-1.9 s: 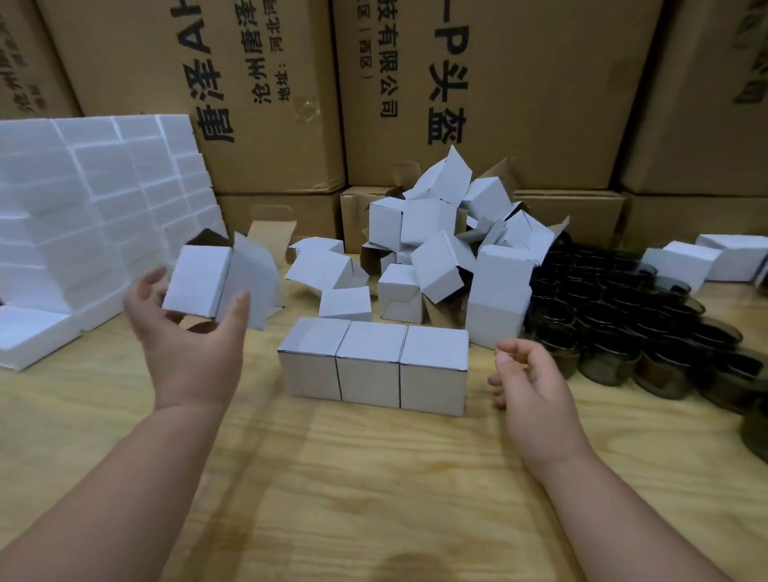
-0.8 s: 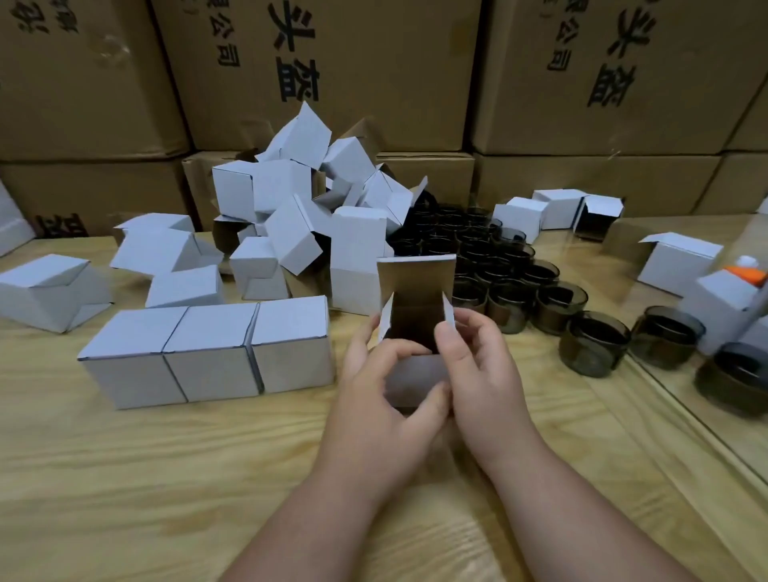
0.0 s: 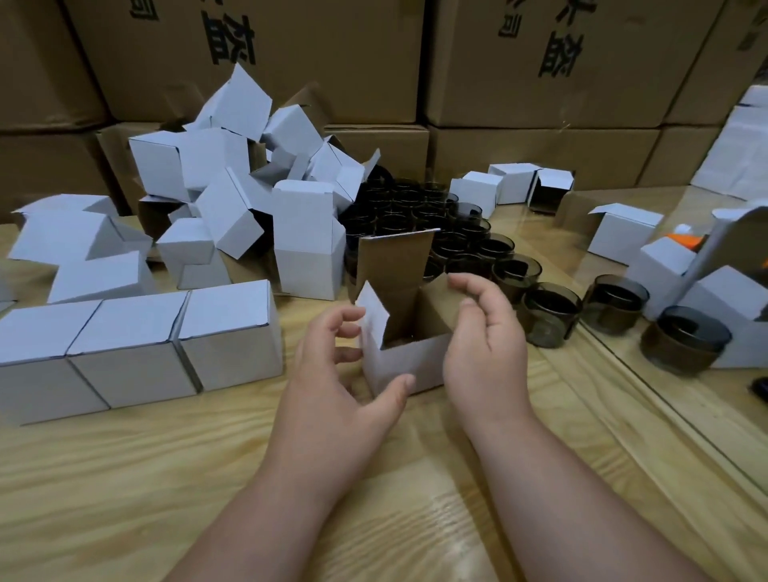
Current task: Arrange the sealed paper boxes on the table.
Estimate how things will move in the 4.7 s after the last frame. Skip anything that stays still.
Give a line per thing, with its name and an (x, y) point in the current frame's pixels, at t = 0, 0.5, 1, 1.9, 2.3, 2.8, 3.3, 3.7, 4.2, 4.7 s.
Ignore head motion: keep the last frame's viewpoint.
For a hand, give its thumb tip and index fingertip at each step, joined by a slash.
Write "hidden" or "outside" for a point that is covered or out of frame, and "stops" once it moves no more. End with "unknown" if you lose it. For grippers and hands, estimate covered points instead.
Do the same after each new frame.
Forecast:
white paper box: (406, 336) (386, 347) (394, 345) (378, 360) (383, 360) (388, 361) stops
black translucent cylinder: (550, 314) (550, 314) (550, 314) (393, 319) (412, 298) (400, 326) (394, 342) (403, 333) (397, 347) (393, 340)
left hand: (416, 387)/(371, 317) (410, 384)/(356, 282) (414, 387)/(359, 292) (397, 387)/(372, 347) (419, 394)/(348, 314) (408, 387)/(351, 302) (408, 380)/(359, 282) (402, 366)/(380, 298) (385, 353)/(390, 308) (389, 354)/(347, 289)
right hand: (469, 299)/(448, 273) (450, 312)/(435, 289) (542, 301)/(582, 266) (388, 346)/(405, 344) (393, 325)/(413, 322) (384, 338)/(392, 349) (393, 328)/(388, 340) (429, 309)/(417, 281) (416, 320)/(419, 304) (415, 319)/(419, 294)

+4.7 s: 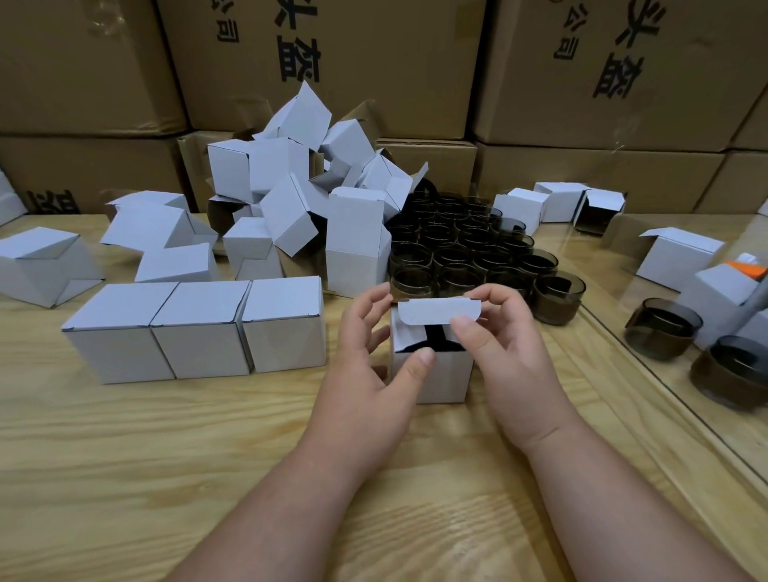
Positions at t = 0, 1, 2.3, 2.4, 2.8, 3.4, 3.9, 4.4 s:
white paper box: (432, 356) (423, 354) (349, 314) (348, 314) (348, 315) (347, 317) (336, 316) (343, 315)
white paper box: (120, 331) (120, 331) (113, 329) (112, 328) (110, 329) (106, 328) (93, 328) (99, 329)
white paper box: (203, 328) (203, 328) (188, 323) (186, 323) (183, 323) (175, 321) (153, 318) (161, 320)
white paper box: (284, 322) (284, 322) (275, 319) (274, 320) (269, 318) (259, 317) (238, 315) (243, 312)
left hand: (431, 351)/(397, 286) (401, 349)/(420, 347) (53, 320)/(86, 298) (59, 319)/(87, 299) (86, 324)/(86, 305) (83, 323)/(84, 304) (98, 327)/(69, 300) (52, 321)/(66, 310)
right hand: (457, 322)/(462, 298) (446, 348)/(443, 335) (358, 334)/(366, 292) (357, 334)/(365, 293) (369, 330)/(369, 297) (373, 332)/(368, 300) (363, 328)/(360, 294) (416, 315)/(418, 282)

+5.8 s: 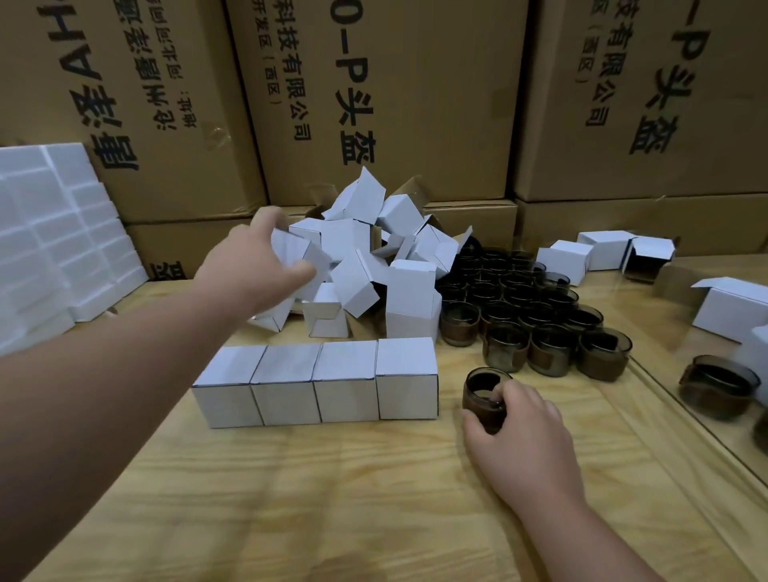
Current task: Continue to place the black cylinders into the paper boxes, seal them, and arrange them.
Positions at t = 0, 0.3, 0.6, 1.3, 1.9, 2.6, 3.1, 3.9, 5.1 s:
white paper box: (298, 262) (389, 371) (443, 466) (467, 497) (432, 466) (418, 463) (420, 464) (428, 457) (441, 479)
black translucent cylinder: (486, 397) (493, 398) (495, 408) (492, 406) (492, 406) (492, 406) (492, 406) (516, 411) (456, 447)
left hand: (306, 264)/(286, 221) (346, 394)/(351, 326) (425, 520)/(401, 444) (427, 522)/(403, 444) (339, 446)/(317, 415) (423, 495)/(412, 424) (428, 503)/(400, 451) (447, 498)/(380, 420) (455, 511)/(389, 415)
right hand: (465, 410)/(489, 410) (470, 409)/(493, 411) (472, 430)/(491, 422) (484, 485)/(476, 423) (442, 536)/(468, 404) (420, 537)/(440, 452) (475, 469)/(471, 401) (508, 449)/(538, 433) (459, 469)/(463, 452)

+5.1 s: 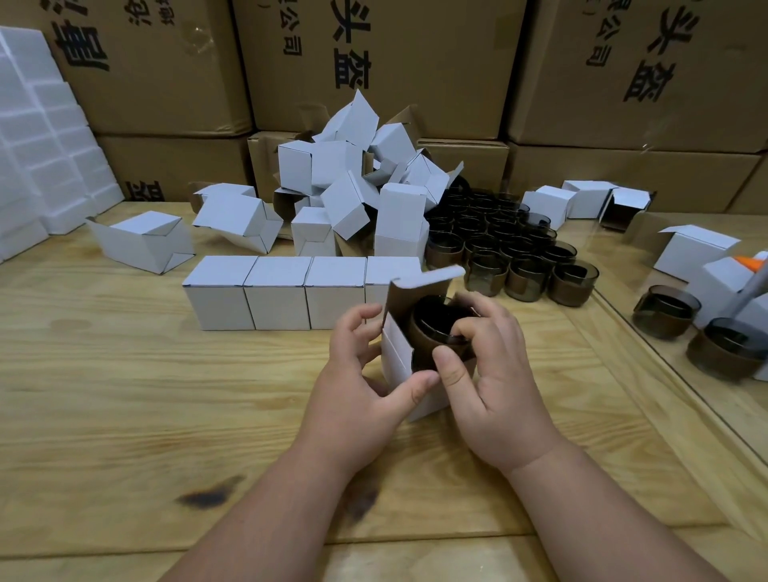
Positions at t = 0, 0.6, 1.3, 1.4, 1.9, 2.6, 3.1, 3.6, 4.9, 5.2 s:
white paper box: (422, 364) (432, 365) (430, 366) (428, 367) (428, 370) (425, 372) (424, 371) (302, 359) (210, 327) (201, 332)
black translucent cylinder: (439, 330) (444, 350) (438, 354) (435, 356) (430, 358) hidden hidden hidden hidden hidden
left hand: (435, 378)/(380, 303) (420, 366)/(422, 348) (407, 358)/(405, 303) (403, 357)/(404, 299) (403, 361)/(395, 309) (411, 363)/(414, 333) (411, 373)/(414, 359) (319, 392)/(284, 340) (237, 339)/(182, 301) (299, 282)/(263, 243)
right hand: (440, 350)/(444, 338) (480, 329)/(476, 289) (470, 334)/(472, 300) (461, 337)/(469, 298) (460, 341)/(462, 303) (445, 352)/(449, 338) (447, 365)/(446, 346) (461, 350)/(429, 341) (465, 348)/(432, 361) (493, 327)/(475, 334)

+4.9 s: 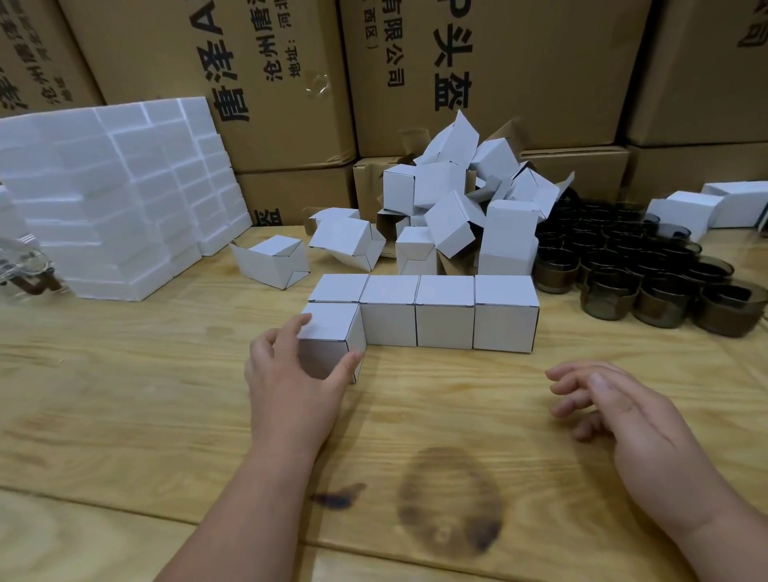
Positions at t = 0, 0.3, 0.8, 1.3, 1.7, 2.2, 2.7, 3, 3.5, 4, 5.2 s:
white paper box: (451, 223) (451, 223) (451, 223) (463, 220) (476, 130) (624, 296) (633, 375) (610, 386) (578, 381) (583, 377) (606, 367)
black translucent cylinder: (608, 293) (608, 293) (608, 293) (608, 293) (608, 293) (608, 293) (608, 293) (608, 293) (616, 320) (641, 343) (662, 318)
left hand: (356, 353)/(310, 315) (421, 302)/(387, 265) (473, 262)/(478, 197) (466, 238)/(476, 201) (477, 148)/(469, 99) (653, 316)/(548, 273) (624, 386)/(579, 325) (569, 374)/(575, 306) (545, 369)/(548, 309) (581, 361)/(507, 297) (612, 372)/(568, 327)
right hand: (600, 379)/(557, 390) (630, 356)/(606, 364) (640, 314)/(629, 316) (605, 319)/(618, 275) (604, 320)/(615, 281) (670, 339)/(637, 322) (655, 340)/(622, 326) (637, 319)/(632, 309) (590, 329)/(624, 325) (633, 336)/(648, 350) (654, 342)/(687, 310)

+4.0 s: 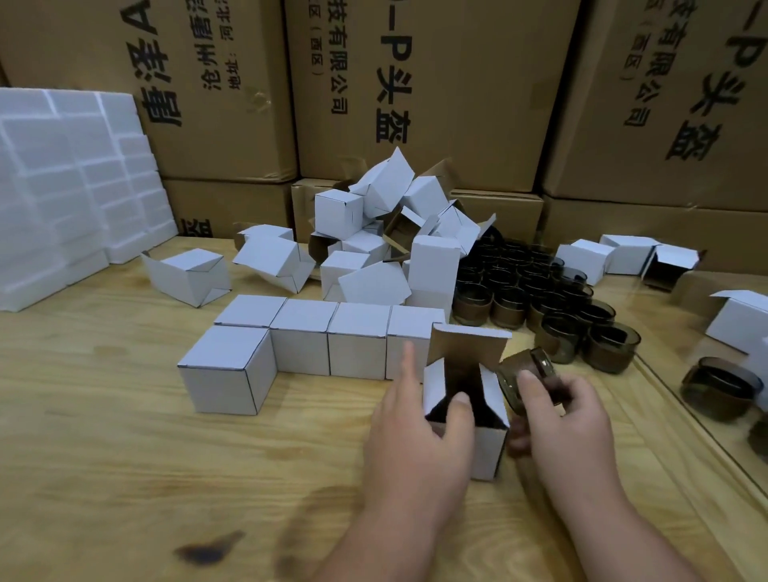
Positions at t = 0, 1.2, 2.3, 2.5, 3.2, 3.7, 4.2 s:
white paper box: (466, 414) (490, 404) (494, 414) stops
black translucent cylinder: (529, 379) (536, 359) (496, 392) (497, 398) (499, 397) (507, 407) hidden
left hand: (466, 398)/(410, 330) (499, 408)/(465, 362) (485, 400)/(476, 359) (487, 406)/(477, 357) (485, 398)/(483, 360) (492, 401)/(485, 362) (496, 409)/(490, 389)
right hand: (522, 373)/(534, 386) (528, 382)/(556, 352) (494, 391)/(506, 424) (530, 371)/(514, 372) (519, 391)/(510, 350) (536, 367)/(514, 363) (511, 408)/(514, 388)

